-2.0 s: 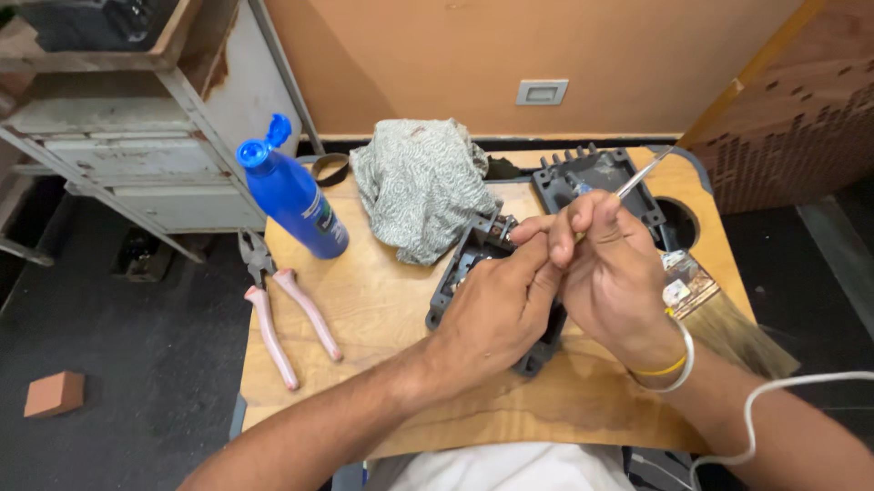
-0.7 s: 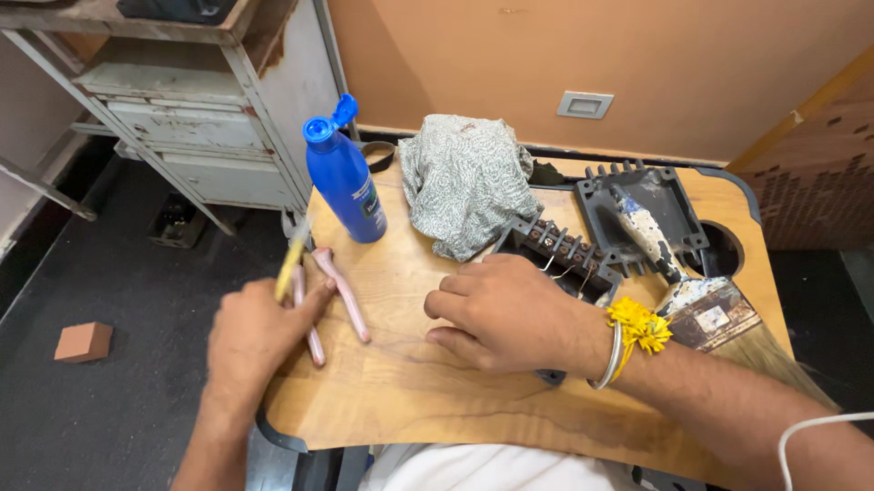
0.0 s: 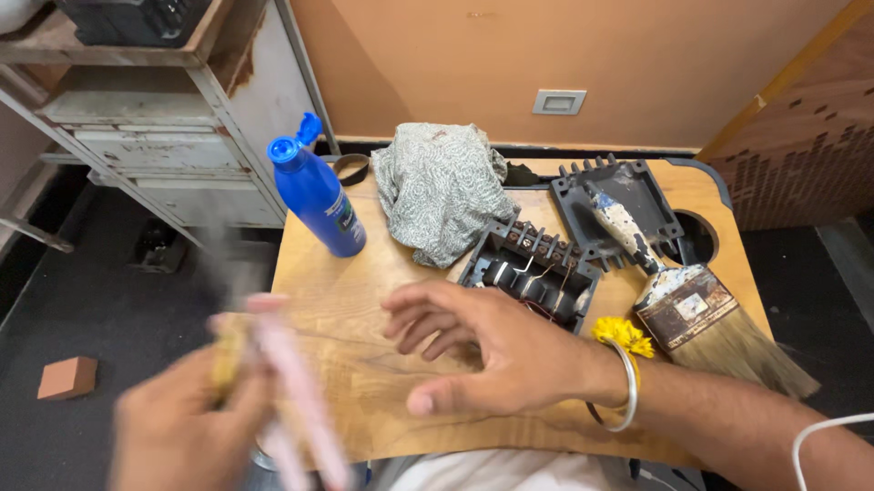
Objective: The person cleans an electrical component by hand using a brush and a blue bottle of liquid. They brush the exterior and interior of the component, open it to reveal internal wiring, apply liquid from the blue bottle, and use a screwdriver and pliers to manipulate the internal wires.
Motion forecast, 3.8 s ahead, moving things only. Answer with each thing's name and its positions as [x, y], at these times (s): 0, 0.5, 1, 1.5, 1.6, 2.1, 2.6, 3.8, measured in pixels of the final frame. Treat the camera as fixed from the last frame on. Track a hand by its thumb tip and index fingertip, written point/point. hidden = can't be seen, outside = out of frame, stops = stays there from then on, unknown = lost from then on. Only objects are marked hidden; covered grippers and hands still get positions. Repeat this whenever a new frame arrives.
green-handled screwdriver: [229, 357] [463, 205] [521, 213] [558, 167] [556, 184] [555, 199] [539, 205] [405, 179]
pink-handled pliers: [266, 348] [669, 218] [609, 287] [612, 284] [608, 281] [629, 270] [614, 285] [376, 366]
left hand: [269, 362]/[258, 354] [507, 213]/[516, 208] [546, 149]/[532, 153] [586, 148]/[566, 144] [583, 154]/[565, 150] [577, 169]/[562, 174] [542, 159]/[535, 178] [339, 55]/[369, 117]
right hand: [416, 409]/[394, 326] [623, 307]/[619, 250] [615, 325]/[574, 312] [634, 315]/[568, 313] [645, 300]/[564, 317] [687, 286]/[578, 290] [649, 295]/[562, 318] [378, 402]/[399, 353]

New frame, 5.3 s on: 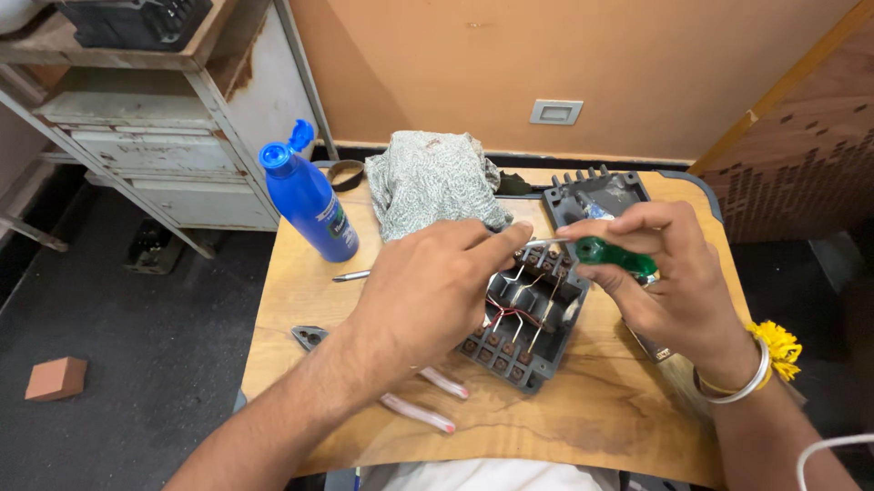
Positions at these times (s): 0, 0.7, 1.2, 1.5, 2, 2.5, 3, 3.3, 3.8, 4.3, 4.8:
green-handled screwdriver: [539, 244] [547, 264] [567, 255] [555, 253] [562, 255] [575, 259] [591, 247] [659, 192] [635, 162] [630, 173] [634, 172]
left hand: [485, 277]/[522, 230] [510, 277]/[518, 253] [536, 263]/[553, 200] [486, 241]/[502, 210] [509, 234]/[522, 213] [465, 223]/[472, 222] [485, 221]/[482, 220] [541, 267]/[517, 265] [541, 337]/[489, 236] [542, 332]/[493, 238] [544, 331]/[497, 239]
right hand: [589, 264]/[621, 227] [580, 284]/[617, 250] [616, 264]/[618, 257] [617, 267]/[627, 265] [617, 267]/[631, 268] [632, 275]/[651, 268] [674, 258]/[672, 241] [731, 171]/[716, 153] [773, 98]/[660, 170] [778, 115]/[661, 199] [782, 103]/[665, 187]

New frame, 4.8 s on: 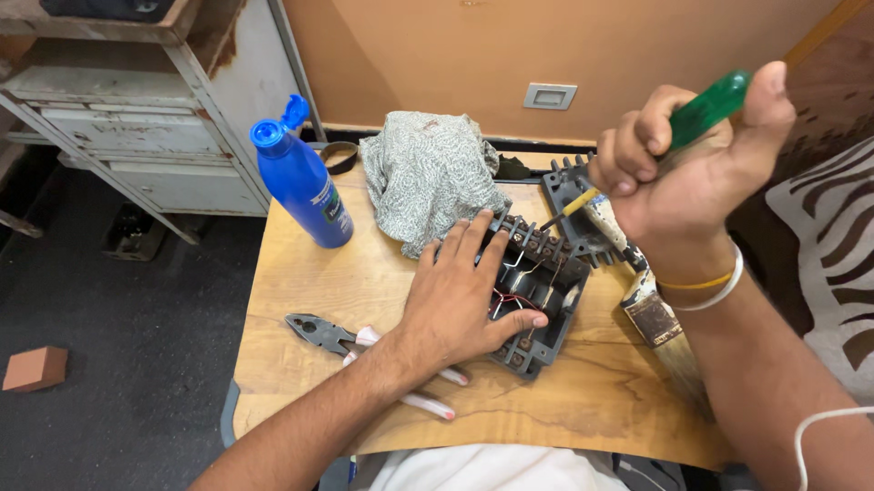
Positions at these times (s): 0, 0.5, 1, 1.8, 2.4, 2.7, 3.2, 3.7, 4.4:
green-handled screwdriver: [639, 164] [603, 169] [591, 174] [605, 162] [635, 178] [594, 215] [662, 192] [649, 162] [618, 190]
left hand: [543, 323]/[496, 230] [535, 317]/[502, 222] [528, 317]/[505, 231] [528, 318]/[504, 231] [530, 316]/[506, 228] [529, 315]/[503, 229] [532, 316]/[506, 229] [530, 316]/[506, 230] [519, 311]/[507, 229]
right hand: [793, 95]/[670, 180] [690, 76]/[648, 116] [644, 41]/[658, 117] [664, 28]/[682, 101] [728, 43]/[723, 124] [675, 102]/[686, 166] [792, 76]/[785, 136] [740, 28]/[718, 86] [701, 79]/[717, 113]

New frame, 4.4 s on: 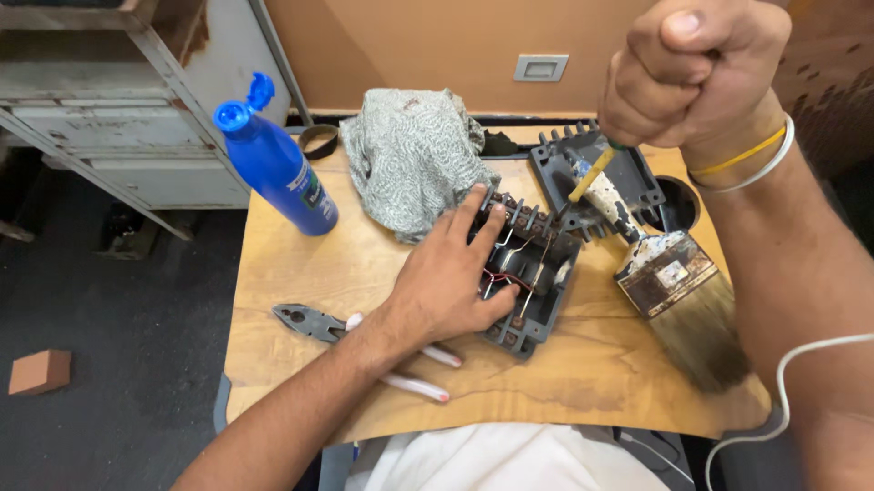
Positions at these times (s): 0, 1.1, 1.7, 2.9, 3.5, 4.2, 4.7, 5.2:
green-handled screwdriver: [605, 158] [603, 275] [551, 318] [643, 187] [636, 218] stops
blue flip-cap bottle: [279, 172] [279, 172] [279, 172] [278, 173] [364, 158] [608, 138] [560, 165] [540, 160]
open grey electrical component with wiring: [511, 273] [506, 287] [501, 288] [491, 292] [491, 292] [491, 292] [495, 285] [492, 284]
left hand: [508, 291]/[493, 206] [500, 298]/[490, 241] [463, 274]/[485, 240] [325, 195]/[269, 147] [425, 209]/[368, 135] [553, 282]/[492, 139] [466, 266]/[435, 234] [467, 264]/[440, 232]
right hand: [689, 28]/[708, 67] [726, 135]/[723, 215] [679, 282]/[697, 279] [604, 138]/[616, 116] [569, 169]/[576, 131] [588, 181]/[623, 63] [571, 195]/[526, 149] [547, 201]/[491, 172]

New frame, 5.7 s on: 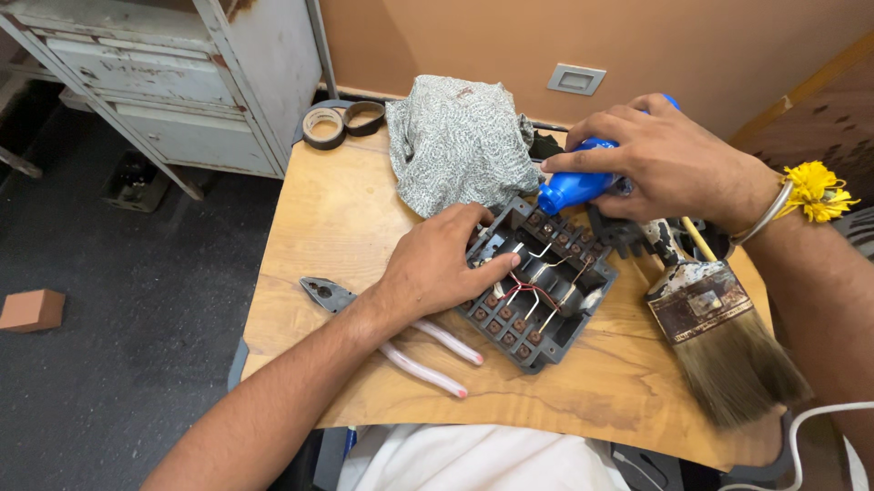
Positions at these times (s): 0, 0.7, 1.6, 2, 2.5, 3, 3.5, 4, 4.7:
blue flip-cap bottle: [601, 164] [602, 163] [609, 154] [609, 153] [614, 166] [615, 168] [615, 166] [622, 159] [629, 160]
right hand: [602, 208]/[550, 173] [601, 212]/[545, 178] [610, 201]/[560, 171] [613, 200]/[562, 172] [621, 210]/[572, 172] [618, 216]/[560, 188] [619, 210]/[571, 176] [624, 208]/[571, 181] [629, 207]/[590, 162]

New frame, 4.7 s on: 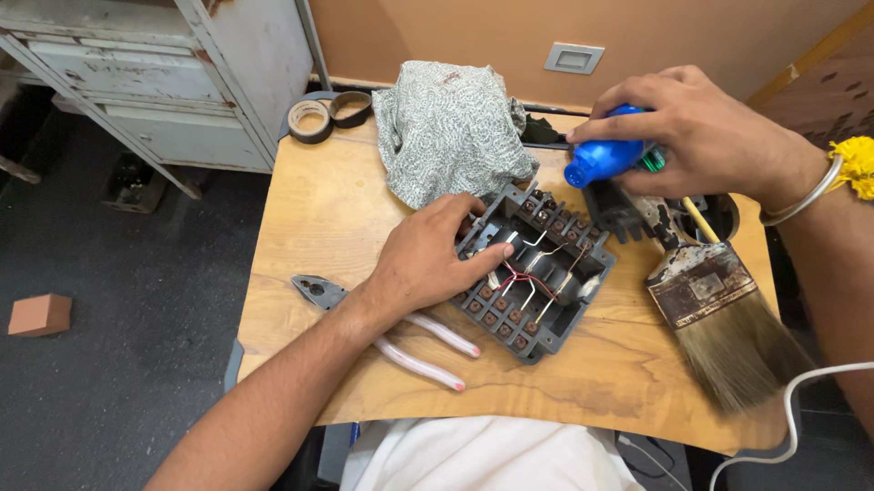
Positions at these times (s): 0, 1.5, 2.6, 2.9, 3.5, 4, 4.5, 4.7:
blue flip-cap bottle: [621, 140] [625, 153] [640, 143] [641, 143] [638, 145] [632, 158] stops
right hand: [623, 190]/[580, 145] [629, 209]/[573, 178] [638, 199]/[588, 169] [637, 201]/[587, 169] [638, 202]/[585, 169] [636, 213]/[584, 179] [631, 211]/[575, 184] [638, 209]/[588, 175]

